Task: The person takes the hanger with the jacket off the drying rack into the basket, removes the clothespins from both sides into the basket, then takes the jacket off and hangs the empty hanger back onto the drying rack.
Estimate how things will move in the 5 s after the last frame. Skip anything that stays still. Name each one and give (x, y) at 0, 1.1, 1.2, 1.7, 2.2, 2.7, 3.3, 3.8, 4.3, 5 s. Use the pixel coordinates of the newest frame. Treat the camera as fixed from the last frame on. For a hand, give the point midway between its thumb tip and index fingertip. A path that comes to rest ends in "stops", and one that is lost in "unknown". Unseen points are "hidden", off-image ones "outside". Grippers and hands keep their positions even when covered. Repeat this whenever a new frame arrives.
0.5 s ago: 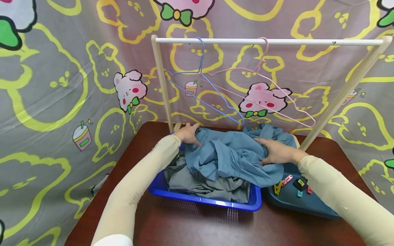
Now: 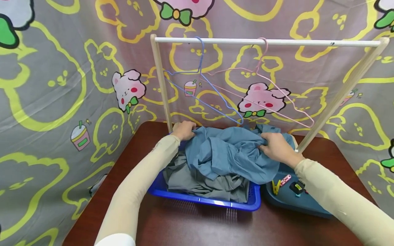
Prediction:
blue-gray jacket: (234, 152) (239, 154) (239, 154) (242, 155) (241, 156) (240, 157) (241, 157) (240, 158) (237, 158) (238, 160)
left hand: (193, 133) (213, 141) (214, 145) (225, 166) (223, 171) (222, 171) (222, 171) (222, 170) (219, 144) (230, 141)
right hand: (259, 145) (234, 176) (233, 175) (239, 165) (269, 141) (261, 148) (269, 135) (247, 160) (240, 167) (242, 158)

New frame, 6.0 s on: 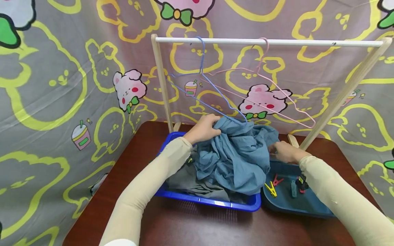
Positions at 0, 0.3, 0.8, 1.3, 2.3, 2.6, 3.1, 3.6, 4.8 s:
blue-gray jacket: (238, 152) (235, 155) (236, 159) (235, 161) (233, 162) (234, 162) (235, 163) (234, 162) (230, 169)
left hand: (218, 129) (214, 137) (209, 164) (212, 167) (222, 142) (218, 140) (216, 157) (215, 162) (214, 157)
right hand: (269, 156) (271, 149) (266, 138) (242, 162) (241, 169) (250, 143) (253, 147) (252, 142) (238, 153)

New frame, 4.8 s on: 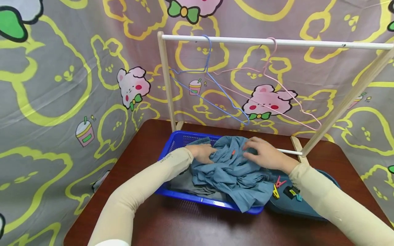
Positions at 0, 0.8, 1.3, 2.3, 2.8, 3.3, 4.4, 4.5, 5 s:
blue-gray jacket: (233, 169) (229, 171) (224, 171) (222, 167) (220, 168) (219, 167) (220, 169) stops
left hand: (217, 157) (217, 150) (223, 156) (211, 163) (207, 162) (213, 162) unknown
right hand: (242, 154) (249, 179) (244, 177) (237, 168) (228, 167) (222, 156) (230, 168) (229, 167) (232, 171)

